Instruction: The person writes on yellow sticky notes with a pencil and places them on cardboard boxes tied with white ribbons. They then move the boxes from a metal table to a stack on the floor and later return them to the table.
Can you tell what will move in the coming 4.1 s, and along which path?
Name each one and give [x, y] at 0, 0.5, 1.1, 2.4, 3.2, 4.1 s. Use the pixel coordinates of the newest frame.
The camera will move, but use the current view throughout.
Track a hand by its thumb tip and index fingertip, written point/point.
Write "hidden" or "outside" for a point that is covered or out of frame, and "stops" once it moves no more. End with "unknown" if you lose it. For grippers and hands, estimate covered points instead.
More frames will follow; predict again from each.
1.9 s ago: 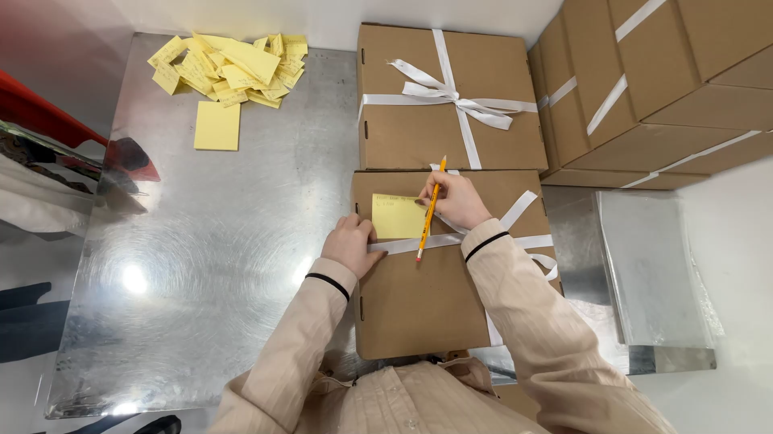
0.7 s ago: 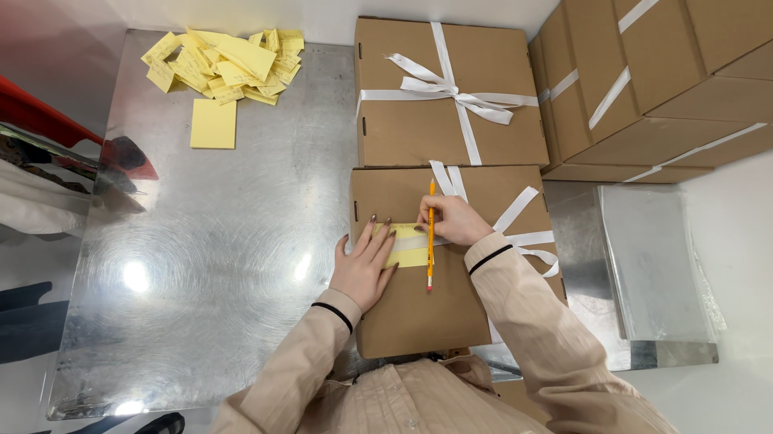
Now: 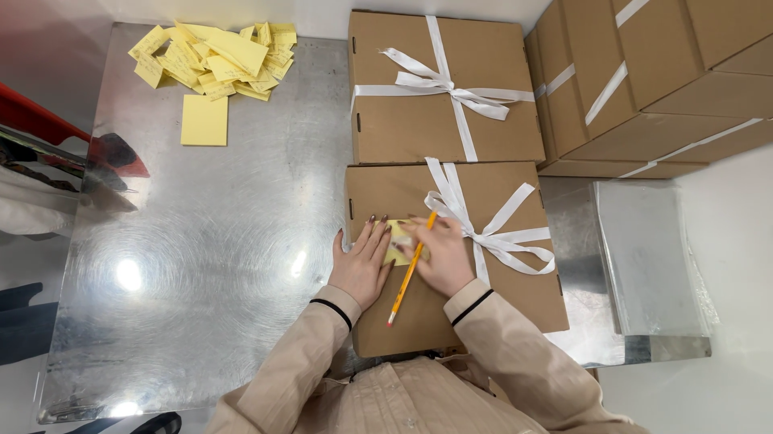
yellow pencil: [412, 268] [413, 269] [416, 269] [419, 241] [266, 163] [254, 134]
left hand: [391, 261]/[389, 233] [387, 255]/[389, 229] [384, 252]/[382, 228] [370, 243]/[360, 225] [268, 185]/[265, 193] [286, 186]/[271, 179]
right hand: [401, 246]/[416, 248] [402, 249]/[410, 235] [409, 246]/[418, 248] [418, 225]/[429, 221] [376, 219]/[368, 177] [458, 206]/[455, 190]

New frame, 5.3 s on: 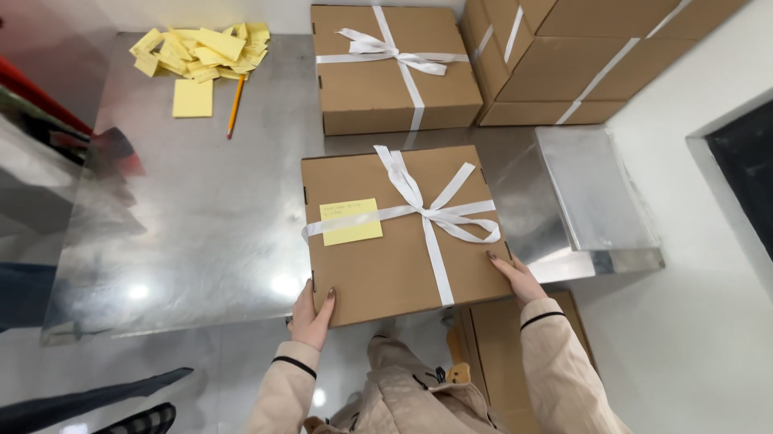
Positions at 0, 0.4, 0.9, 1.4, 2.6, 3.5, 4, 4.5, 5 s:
yellow sticky note with writing: [350, 221] [339, 282] [353, 321] [445, 414] outside outside outside outside outside
cardboard box with white ribbon: [406, 233] [398, 295] [415, 339] [496, 396] [706, 138] outside outside outside outside
left hand: [333, 286]/[312, 277] [311, 363]/[294, 342] [313, 423]/[295, 381] outside outside/[752, 210] outside outside outside [399, 152]/[374, 149]
right hand: [477, 252]/[492, 248] [479, 339]/[501, 315] [545, 410]/[553, 356] outside outside outside outside outside [511, 142]/[512, 119]

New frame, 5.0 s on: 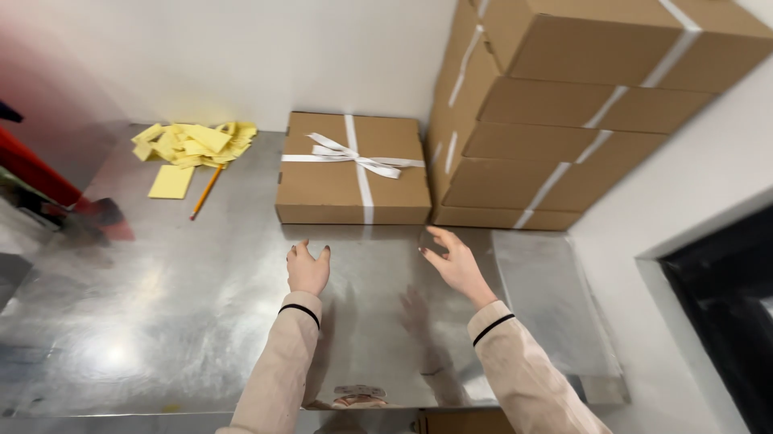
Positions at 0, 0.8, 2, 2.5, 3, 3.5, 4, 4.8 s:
yellow pencil: [207, 193] [207, 193] [207, 193] [207, 193] [207, 193] [216, 190] [210, 188] [264, 193]
cardboard box with white ribbon: [354, 168] [359, 170] [317, 249] stops
yellow sticky note pad: [172, 182] [172, 182] [172, 182] [172, 182] [172, 182] [175, 178] [177, 181] [179, 204]
left hand: [327, 248]/[308, 242] [287, 190]/[279, 199] [203, 290]/[209, 291] [179, 229]/[181, 233] [199, 181]/[197, 183] [184, 190]/[166, 177] [191, 195]/[166, 180] [182, 213]/[171, 216]
right hand: [422, 253]/[427, 229] [401, 182]/[432, 185] [378, 260]/[404, 248] [243, 203]/[242, 191] [211, 200]/[208, 188] [214, 198]/[207, 196] [202, 194]/[198, 190] [269, 168]/[270, 180]

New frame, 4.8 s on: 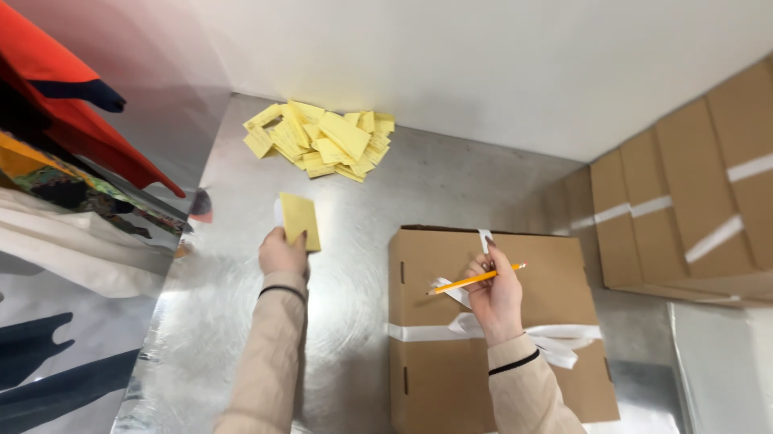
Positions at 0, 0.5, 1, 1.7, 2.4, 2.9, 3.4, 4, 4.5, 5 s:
yellow pencil: [476, 278] [525, 322] [555, 356] [592, 370] [587, 376] [577, 375] [567, 366] [529, 359] [510, 354] [505, 358]
yellow sticky note pad: [298, 222] [395, 318] [436, 374] [459, 389] [482, 392] stops
left hand: [305, 236]/[291, 238] [387, 328]/[379, 337] [438, 410]/[441, 419] [443, 426]/[461, 369] [488, 430]/[473, 384] [473, 433]/[457, 373] [474, 433]/[463, 371] [480, 428]/[456, 370] stops
right hand: [486, 245]/[490, 264] [555, 309]/[528, 313] [549, 354]/[553, 358] [593, 361]/[580, 357] [566, 368]/[570, 372] [533, 367]/[525, 361] [518, 348]/[502, 360] [470, 352]/[476, 373] [458, 350]/[470, 373] [453, 353]/[468, 374]

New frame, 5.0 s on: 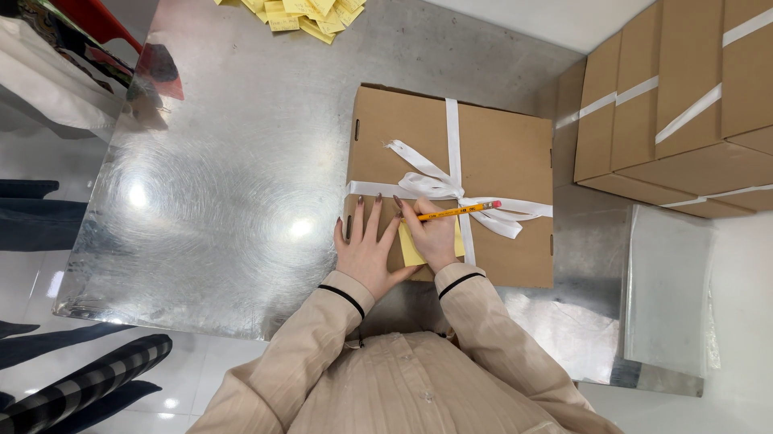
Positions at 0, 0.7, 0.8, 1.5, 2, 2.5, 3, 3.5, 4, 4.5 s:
yellow pencil: [453, 212] [455, 213] [456, 212] [467, 209] [462, 214] [464, 215] [471, 213] [463, 216] stops

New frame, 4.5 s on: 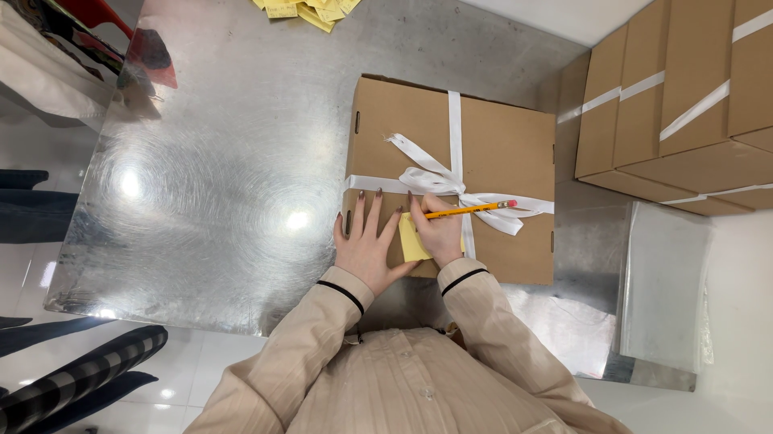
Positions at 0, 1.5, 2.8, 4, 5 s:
yellow pencil: [465, 210] [485, 212] [471, 214] [484, 219] [477, 208]
right hand: [412, 199]/[423, 222] [421, 194]/[420, 195] [409, 199]/[417, 218] [420, 196]/[418, 196] [414, 196]/[425, 219]

